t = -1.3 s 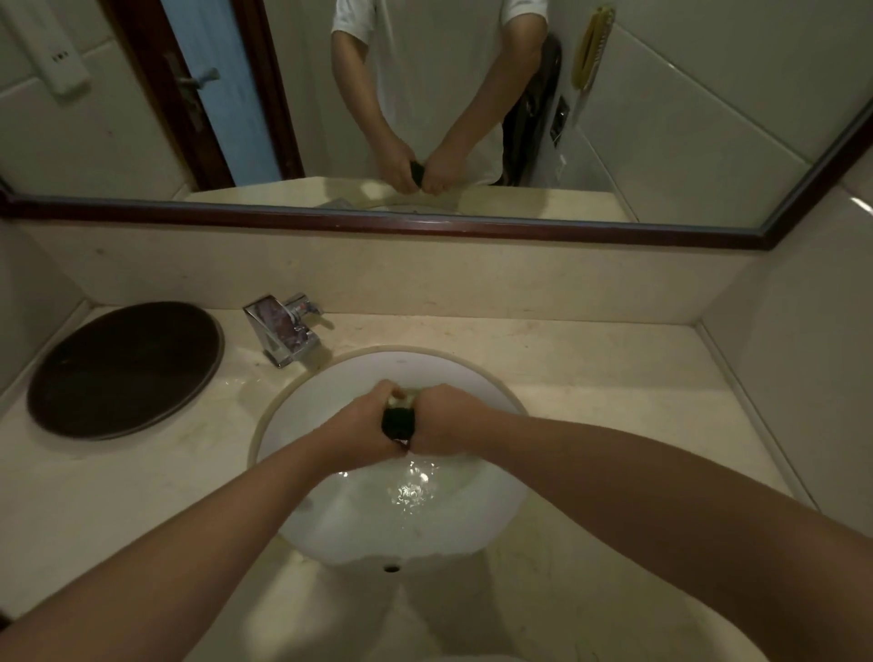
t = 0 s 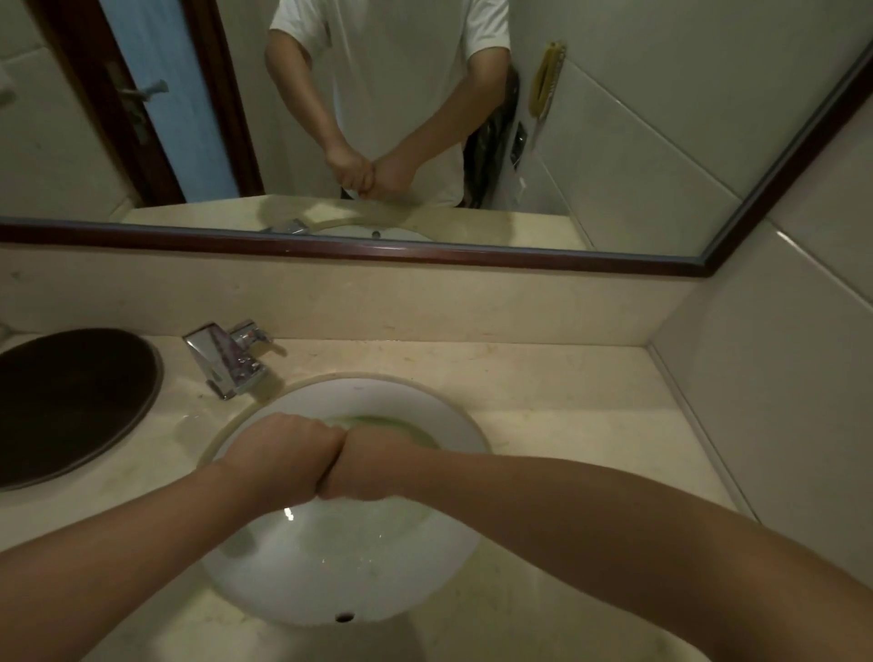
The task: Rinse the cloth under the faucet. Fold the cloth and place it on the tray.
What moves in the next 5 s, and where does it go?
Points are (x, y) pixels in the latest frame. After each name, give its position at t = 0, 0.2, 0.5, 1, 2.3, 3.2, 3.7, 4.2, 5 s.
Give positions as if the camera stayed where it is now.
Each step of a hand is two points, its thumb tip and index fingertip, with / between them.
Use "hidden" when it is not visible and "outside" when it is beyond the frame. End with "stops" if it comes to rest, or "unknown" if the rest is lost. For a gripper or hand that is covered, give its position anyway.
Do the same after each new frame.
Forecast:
dark green cloth: (330, 464) (327, 457) (325, 442) (308, 467) (224, 419) (86, 442) (175, 418) (156, 411) (129, 418)
left hand: (321, 457)/(333, 444) (315, 447)/(326, 441) (311, 435)/(318, 432) (281, 466)/(300, 455) (250, 307)/(252, 306) (164, 261)/(170, 281) (102, 252)/(117, 266) (13, 266)/(23, 284) (126, 298)/(131, 302)
right hand: (329, 475)/(342, 471) (328, 469)/(342, 465) (340, 447)/(342, 452) (291, 488)/(302, 483) (267, 355)/(251, 354) (270, 435)/(257, 430) (240, 422)/(253, 428) (318, 389)/(332, 416) (164, 340)/(156, 344)

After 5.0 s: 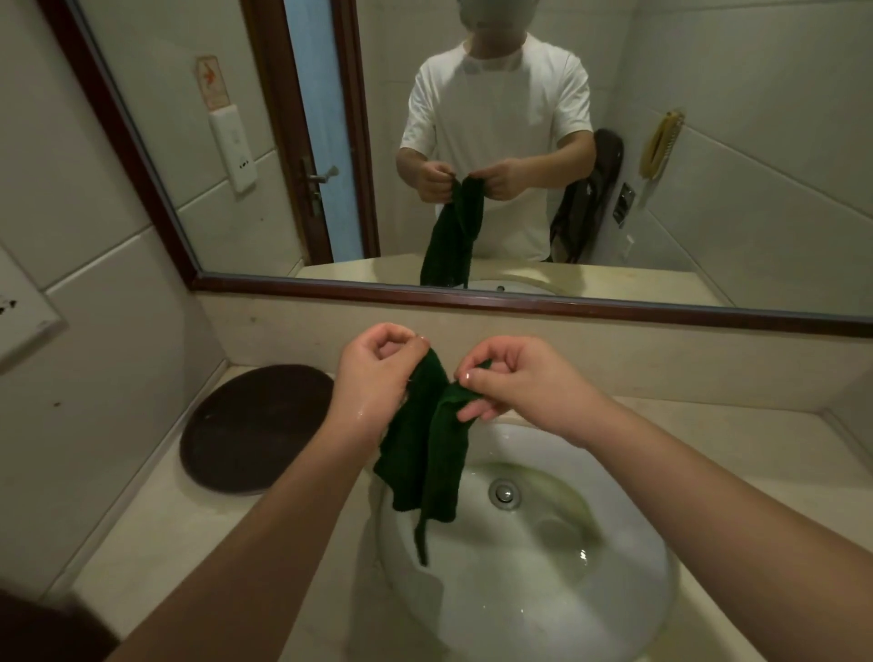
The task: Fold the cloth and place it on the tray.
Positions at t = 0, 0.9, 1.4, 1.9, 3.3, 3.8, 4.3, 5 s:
dark green cloth: (427, 440) (452, 469) (436, 445) (403, 434) (343, 660) (343, 639) (347, 605) (291, 501)
left hand: (424, 342)/(424, 345) (446, 372)/(455, 367) (422, 370)/(424, 361) (320, 358)/(320, 356) (280, 599)/(265, 582) outside (306, 576)/(299, 550) (281, 528)/(284, 508)
right hand: (459, 377)/(455, 380) (467, 353)/(459, 374) (485, 422)/(501, 434) (472, 371)/(466, 337) (391, 586)/(401, 549) outside (381, 556)/(398, 554) (302, 472)/(284, 444)

